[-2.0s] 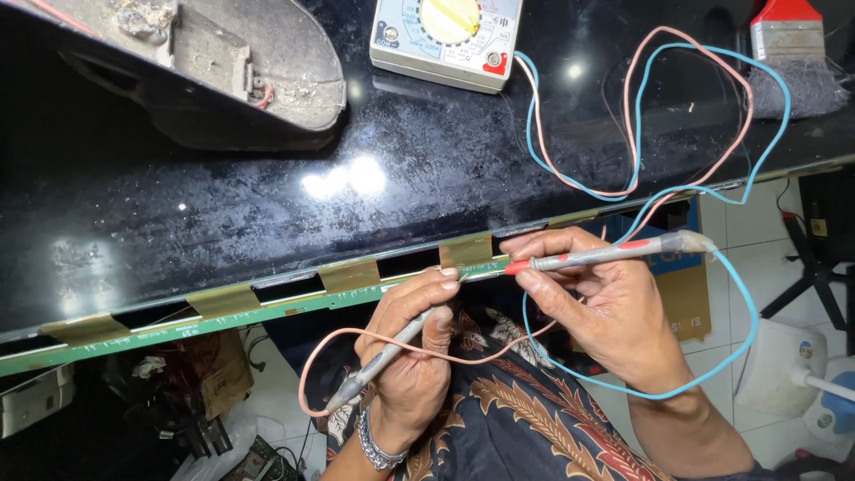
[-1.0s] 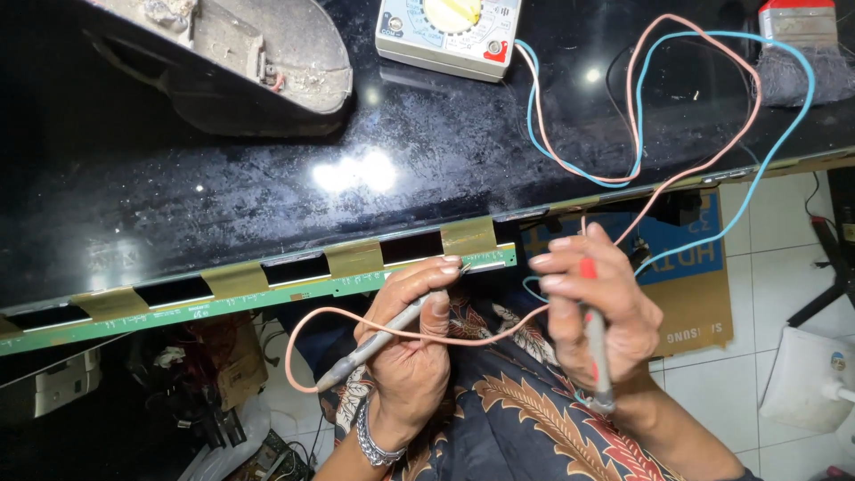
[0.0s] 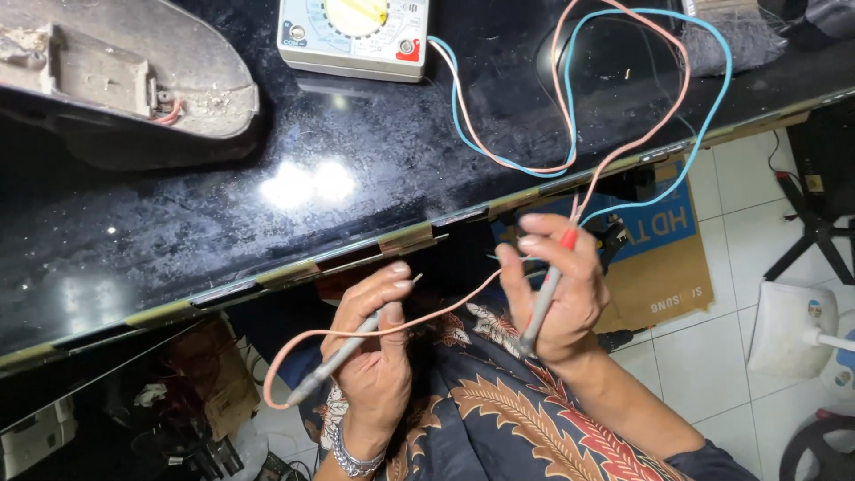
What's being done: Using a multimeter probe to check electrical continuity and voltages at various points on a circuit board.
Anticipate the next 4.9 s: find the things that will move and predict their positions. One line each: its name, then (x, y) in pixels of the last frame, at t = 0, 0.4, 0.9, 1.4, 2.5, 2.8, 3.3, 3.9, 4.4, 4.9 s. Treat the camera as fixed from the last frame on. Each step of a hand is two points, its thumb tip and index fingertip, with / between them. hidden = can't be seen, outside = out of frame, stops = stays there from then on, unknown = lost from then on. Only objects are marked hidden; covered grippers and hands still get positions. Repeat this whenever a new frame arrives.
grey multimeter probe with red tip: (546, 290) (588, 259) (565, 299) (567, 296) (600, 371) (582, 283) (712, 226) (566, 251) (513, 241) (581, 356)
grey multimeter probe with black tip: (345, 350) (434, 286) (436, 296) (439, 296) (559, 335) (530, 206) (642, 171) (511, 181) (455, 182) (539, 307)
long green circuit board strip: (200, 305) (200, 305) (200, 305) (200, 305) (181, 309) (185, 337) (166, 334) (189, 333) (180, 336) (172, 336)
second long green circuit board strip: (681, 147) (681, 147) (702, 166) (704, 164) (639, 157) stops
left hand: (395, 298)/(414, 285) (477, 261)/(504, 245) (485, 270)/(512, 257) (484, 271)/(510, 261) (393, 300)/(366, 272) (392, 278)/(395, 246) (378, 284)/(392, 246) (371, 305)/(321, 268) (383, 294)/(372, 256) (390, 285)/(401, 247)
right hand: (500, 251)/(530, 246) (535, 215)/(563, 203) (545, 249)/(528, 256) (553, 250)/(529, 255) (572, 350)/(564, 329) (515, 226)/(520, 183) (664, 140)/(629, 127) (491, 191)/(509, 149) (438, 194)/(447, 157) (555, 300)/(516, 286)

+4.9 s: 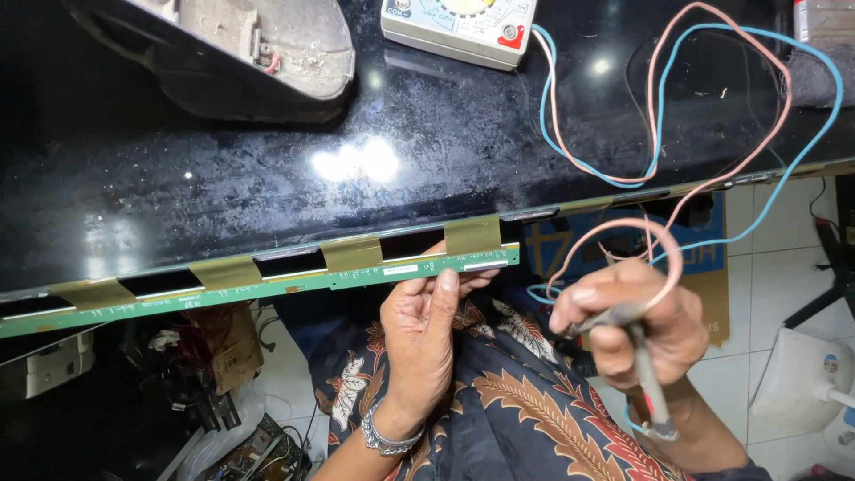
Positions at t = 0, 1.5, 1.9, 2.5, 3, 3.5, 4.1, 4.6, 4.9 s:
grey multimeter probe with red tip: (648, 374) (547, 350) (553, 346) (664, 394) (665, 397) (617, 368) (610, 405) (534, 439) (632, 381)
grey multimeter probe with black tip: (608, 318) (507, 310) (504, 303) (639, 387) (660, 345) (580, 315) (581, 362) (482, 400) (437, 403)
long green circuit board strip: (261, 290) (268, 287) (270, 284) (267, 288) (266, 287) (263, 291) (260, 305) (265, 321) (261, 322)
left hand: (454, 273)/(465, 237) (467, 272)/(474, 248) (468, 270)/(475, 246) (468, 270)/(474, 245) (469, 270)/(474, 242) (470, 273)/(478, 247) (435, 306)/(405, 294) (476, 316)/(470, 284) (463, 318)/(465, 280)
right hand: (626, 314)/(585, 293) (498, 317)/(507, 310) (503, 316)/(508, 302) (619, 353)/(621, 346) (663, 357)/(638, 318) (565, 339)/(575, 325) (567, 379)/(565, 357) (509, 406)/(468, 386) (603, 310)/(553, 281)

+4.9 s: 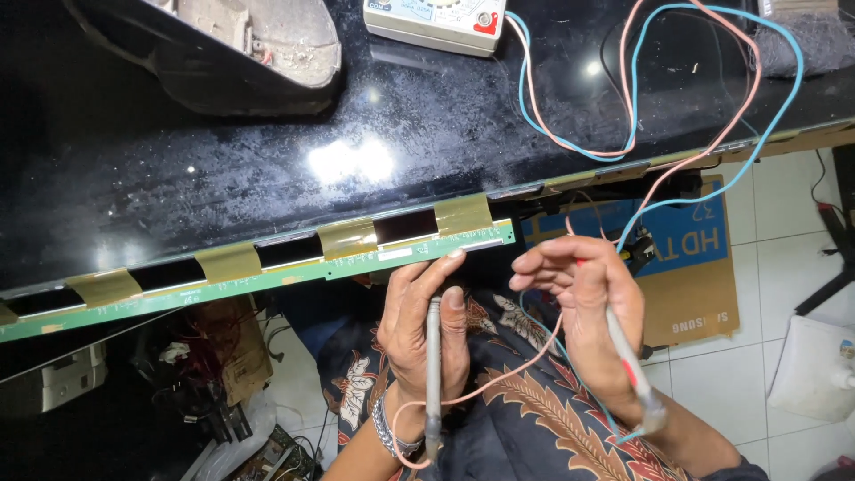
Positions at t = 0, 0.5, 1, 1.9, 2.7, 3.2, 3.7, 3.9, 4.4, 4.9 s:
grey multimeter probe with red tip: (619, 341) (565, 303) (563, 303) (565, 302) (551, 297) (556, 298) (549, 288) (550, 286) (559, 303) (558, 302)
grey multimeter probe with black tip: (433, 371) (404, 370) (381, 351) (386, 298) (405, 315) (414, 313) (406, 308) (409, 346) (437, 348) (434, 355)
long green circuit board strip: (259, 282) (260, 277) (259, 276) (261, 275) (263, 271) (266, 273) (258, 262) (259, 264) (269, 270) (267, 270)
left hand: (454, 290)/(455, 256) (447, 315)/(445, 275) (431, 298)/(428, 268) (440, 259)/(446, 239) (454, 265)/(451, 241) (460, 263)/(454, 238) (451, 259)/(452, 238) (453, 286)/(441, 259) (486, 293)/(464, 261) (479, 302)/(468, 269)
right hand: (586, 274)/(541, 255) (489, 248)/(471, 246) (490, 246)/(467, 245) (489, 245)/(473, 254) (486, 242)/(466, 248) (492, 245)/(471, 251) (485, 239)/(470, 241) (488, 240)/(470, 244) (495, 253)/(476, 253) (495, 252)/(478, 256)

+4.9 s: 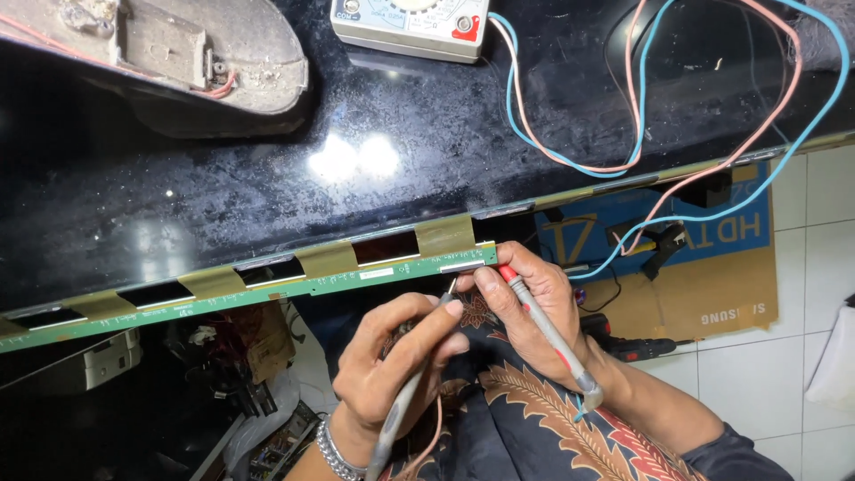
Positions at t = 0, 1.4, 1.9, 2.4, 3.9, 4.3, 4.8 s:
grey multimeter probe with red tip: (548, 330) (541, 334) (550, 329) (600, 331) (569, 313) (552, 316) (556, 322)
grey multimeter probe with black tip: (405, 394) (418, 393) (407, 362) (410, 354) (389, 355) (387, 362) (388, 365)
left hand: (457, 336)/(445, 302) (464, 348)/(455, 285) (449, 324)/(438, 270) (452, 312)/(440, 263) (425, 318)/(434, 276) stops
right hand: (482, 275)/(466, 277) (477, 278)/(461, 272) (489, 275)/(472, 263) (548, 273)/(575, 264) (507, 260)/(499, 244) (482, 267)/(485, 253) (490, 272)/(489, 258)

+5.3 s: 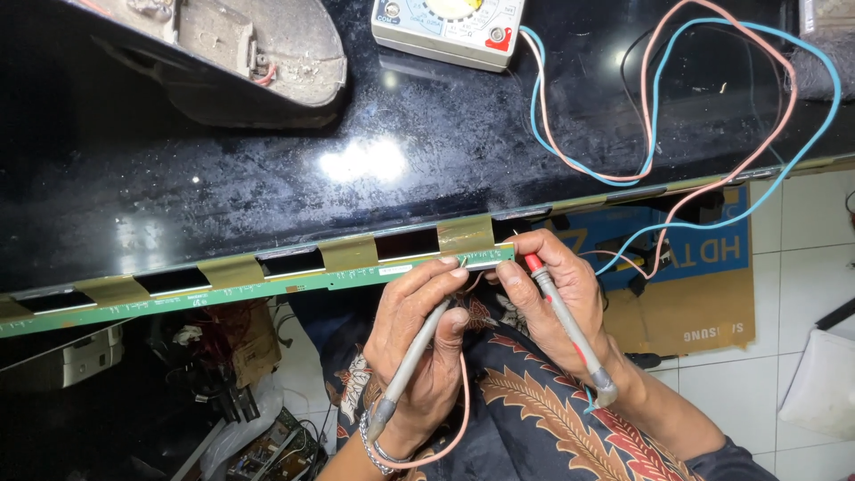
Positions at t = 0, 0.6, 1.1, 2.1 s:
grey multimeter probe with black tip: (412, 357) (412, 356) (415, 352) (424, 342)
left hand: (456, 314)/(461, 274) (459, 312)/(460, 272) (461, 308)/(462, 269) (466, 293)/(464, 257)

